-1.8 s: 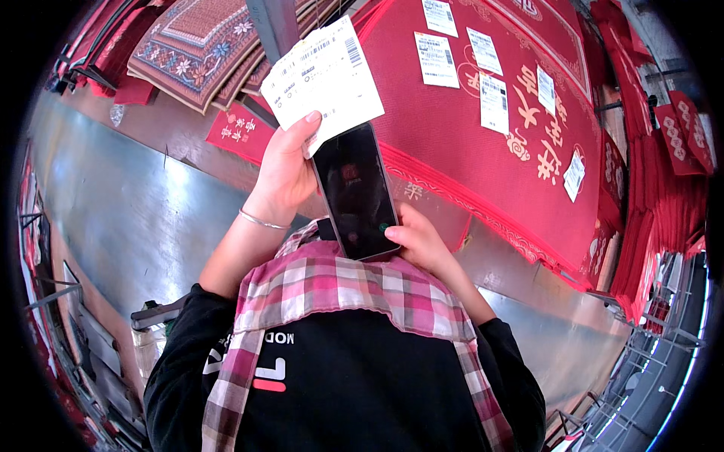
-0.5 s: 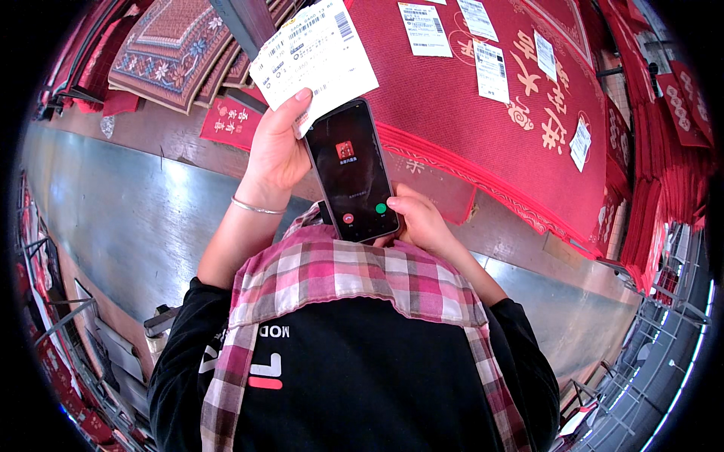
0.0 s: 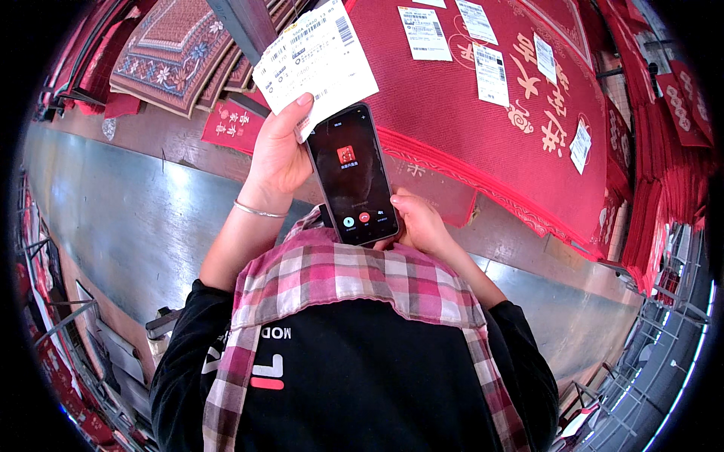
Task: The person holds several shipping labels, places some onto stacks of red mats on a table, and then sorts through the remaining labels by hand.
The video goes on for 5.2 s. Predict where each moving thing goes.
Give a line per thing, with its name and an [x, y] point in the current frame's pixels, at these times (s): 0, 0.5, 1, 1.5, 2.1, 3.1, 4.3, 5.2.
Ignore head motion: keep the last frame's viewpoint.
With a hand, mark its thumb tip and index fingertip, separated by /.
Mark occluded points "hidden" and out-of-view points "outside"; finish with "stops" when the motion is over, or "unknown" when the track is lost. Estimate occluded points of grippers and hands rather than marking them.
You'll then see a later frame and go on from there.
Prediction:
black smartphone: [352, 174] [363, 171] [372, 173] [372, 176] [384, 176] [582, 182] [596, 183] [596, 183]
fanned bunch of shipping labels: [317, 66] [328, 56] [338, 58] [349, 53] [364, 46] [398, 59] [506, 115] [463, 91]
shipping label with yellow logo, 0A60-13: hidden hidden hidden hidden hidden hidden [512, 132] [556, 117]
left hand: [305, 97]/[321, 78] [312, 88]/[330, 71] [323, 88]/[341, 72] unknown
right hand: [391, 196]/[370, 195] [415, 165]/[343, 179] [407, 214]/[353, 186] [402, 206]/[356, 188] [438, 194]/[397, 206] [609, 202]/[594, 198] [522, 181]/[517, 159] [553, 139]/[559, 118]

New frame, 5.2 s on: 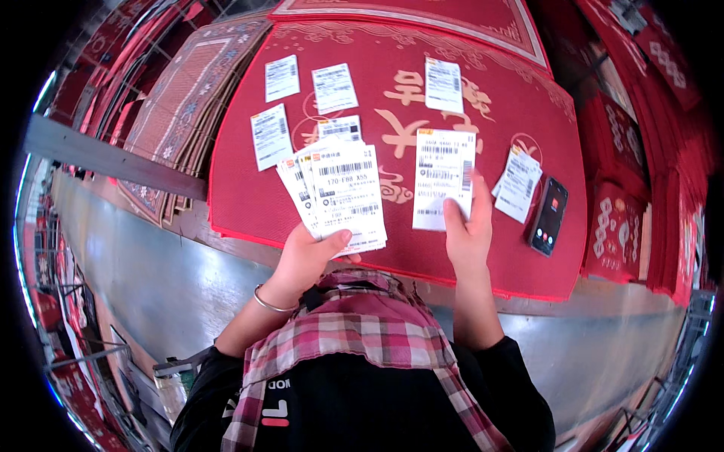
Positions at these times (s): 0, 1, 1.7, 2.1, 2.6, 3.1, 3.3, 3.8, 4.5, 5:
fanned bunch of shipping labels: [335, 197] [206, 222] [207, 206] [214, 206] [214, 202] [227, 193] [237, 187] [244, 190] [284, 211] [283, 194]
shipping label with yellow logo, 0A60-13: [443, 180] [272, 145] [244, 158] [242, 159] [240, 157] [249, 169] [263, 170] [274, 174] [326, 193] [323, 196]
shipping label with orange logo, 170-F88: [347, 195] [212, 222] [213, 204] [221, 204] [220, 201] [234, 194] [244, 190] [241, 191] [289, 210] [282, 197]
left hand: [347, 232]/[354, 218] [217, 239]/[225, 234] [216, 222]/[225, 216] [223, 221]/[232, 215] [223, 217]/[231, 210] [249, 211]/[259, 203] [258, 209]/[267, 201] [254, 212]/[263, 205] [289, 238]/[296, 227] [294, 230]/[301, 216]
right hand: [442, 202]/[449, 178] [274, 169]/[277, 155] [257, 173]/[251, 159] [265, 189]/[262, 164] [257, 179]/[249, 153] [263, 205]/[257, 182] [275, 213]/[271, 192] [312, 216]/[320, 194] [315, 227]/[316, 215] [320, 233]/[325, 219]

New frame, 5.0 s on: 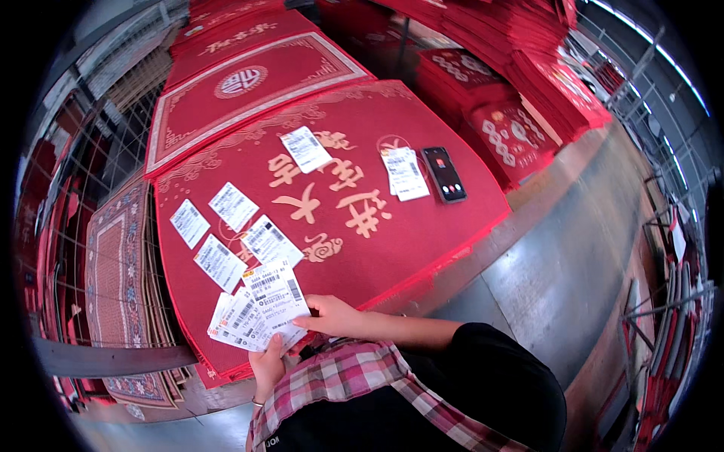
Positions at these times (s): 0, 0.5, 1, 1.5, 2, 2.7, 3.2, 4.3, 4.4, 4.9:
fanned bunch of shipping labels: [248, 318] [296, 286] [298, 324] [279, 325] [279, 301] [256, 356] [210, 350] [208, 317] [208, 319] [223, 323]
shipping label with yellow logo, 0A60-13: [277, 296] [335, 266] [333, 286] [304, 238] [310, 267] [267, 334] [212, 332] [216, 294] [221, 289] [255, 283]
shipping label with black square: [271, 244] [271, 244] [271, 244] [271, 244] [271, 244] [271, 244] [271, 248] [242, 174] stops
shipping label with orange logo, 170-F88: [249, 320] [292, 287] [305, 319] [286, 321] [283, 298] [253, 365] [207, 361] [203, 324] [208, 317] [228, 316]
left hand: [277, 337]/[273, 324] [322, 309]/[321, 296] [326, 333]/[324, 325] [305, 331]/[303, 323] [314, 308]/[309, 298] [279, 368]/[274, 361] [229, 364]/[227, 358] [230, 334]/[228, 326] [234, 329]/[233, 319] [252, 339]/[251, 327]
right hand: [297, 322]/[291, 311] [351, 294]/[343, 287] [347, 296]/[343, 294] [333, 253]/[330, 258] [341, 286]/[338, 287] [296, 301]/[291, 292] [300, 255]/[291, 247] [247, 293]/[242, 285] [244, 297]/[242, 290] [276, 291]/[268, 274]

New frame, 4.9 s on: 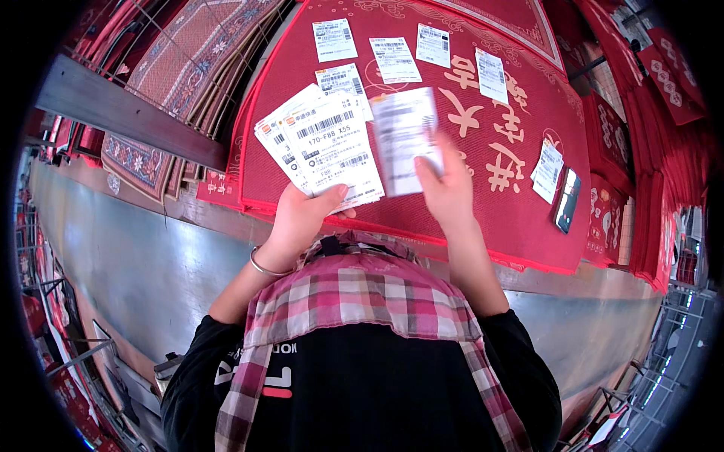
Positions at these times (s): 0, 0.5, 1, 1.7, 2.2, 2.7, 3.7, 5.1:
fanned bunch of shipping labels: [322, 149] [304, 171] [249, 174] [295, 157] [314, 158] [303, 180] [295, 163] [315, 201]
shipping label with yellow logo, 0A60-13: [406, 141] [359, 159] [293, 115] stops
shipping label with orange logo, 170-F88: [335, 147] [316, 172] [263, 170] [331, 154] [414, 145] [412, 143] [411, 140] [375, 111]
shipping label with yellow logo, 220A: hidden hidden hidden hidden [333, 157] [327, 181] [309, 163] hidden
left hand: [343, 187]/[348, 175] [310, 201]/[316, 191] [261, 198]/[264, 188] [306, 188]/[316, 177] [324, 195]/[334, 180] [317, 215]/[323, 202] [304, 192]/[310, 187] [307, 224]/[312, 209]
right hand: [411, 164]/[413, 143] [361, 191]/[360, 183] [307, 132]/[307, 118] [337, 171]/[343, 158] [413, 159]/[417, 148] [347, 206]/[353, 202] [425, 156]/[427, 135] [397, 135]/[395, 116]

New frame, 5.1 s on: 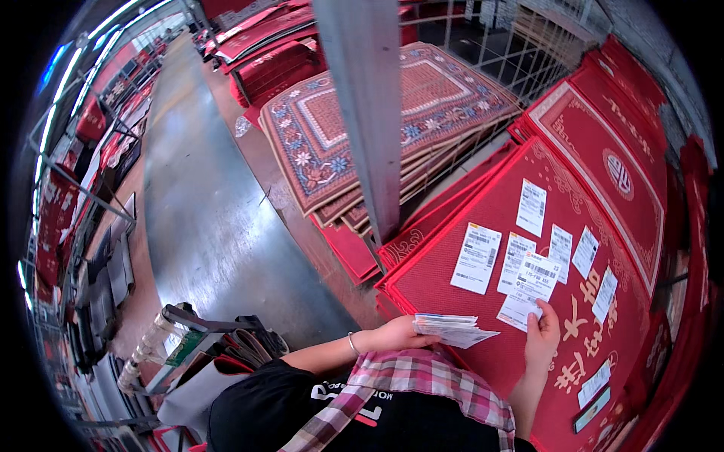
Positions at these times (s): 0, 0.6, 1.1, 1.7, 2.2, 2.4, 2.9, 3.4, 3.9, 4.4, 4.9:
fanned bunch of shipping labels: [452, 330] [407, 312] [407, 313] [375, 311] [447, 341] [477, 347] [486, 338] [485, 337] [486, 335] [507, 329] [471, 335]
shipping label with orange logo, 170-F88: [529, 290] [490, 260] [499, 258] [500, 278] [550, 346] [552, 347] [567, 256] [560, 255] [558, 251] stops
left hand: [436, 343]/[445, 333] [395, 331]/[406, 316] [390, 332]/[401, 318] [376, 324]/[383, 313] [439, 349]/[440, 347] [468, 352]/[468, 349] [477, 344]/[476, 343] [476, 345]/[478, 342] [477, 343]/[477, 343] [489, 340]/[486, 342] [457, 348]/[460, 345]
right hand: [531, 318]/[538, 303] [501, 287]/[506, 269] [508, 285]/[513, 266] [505, 303]/[512, 287] [541, 364]/[549, 355] [545, 366]/[551, 358] [564, 276]/[570, 267] [545, 287]/[552, 275] [547, 283]/[555, 273] [556, 278]/[561, 268] [532, 310]/[536, 303]

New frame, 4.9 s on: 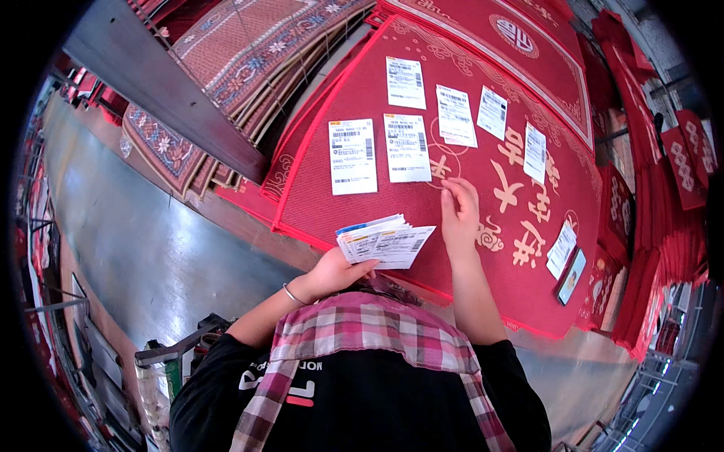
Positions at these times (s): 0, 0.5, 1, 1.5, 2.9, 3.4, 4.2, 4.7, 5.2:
fanned bunch of shipping labels: [385, 243] [359, 266] [334, 248] [323, 241] [413, 195] [402, 194] [369, 167] [373, 155] [381, 166]
shipping label with yellow logo, 0A60-13: [352, 156] [352, 156] [439, 44] [395, 87] [373, 90] stops
shipping label with yellow logo, 220A: hidden hidden hidden hidden [443, 208] [462, 218] [453, 113] stops
shipping label with yellow logo, 482B: hidden hidden hidden hidden [396, 192] [422, 206] [388, 173] [401, 161] [444, 187]
left hand: [374, 264]/[379, 258] [350, 275]/[352, 269] [332, 260]/[337, 252] [327, 255]/[332, 244] [415, 240]/[421, 234] [407, 240]/[411, 229] [368, 200]/[372, 197] [384, 186]/[387, 185] [390, 202]/[392, 198]
right hand: [444, 192]/[445, 183] [362, 202]/[355, 175] [443, 75]/[437, 59] [389, 102]/[397, 84] [447, 241]/[451, 231] [450, 235]/[453, 225] [462, 131]/[462, 118] [421, 173]/[422, 168] [439, 200]/[442, 190]

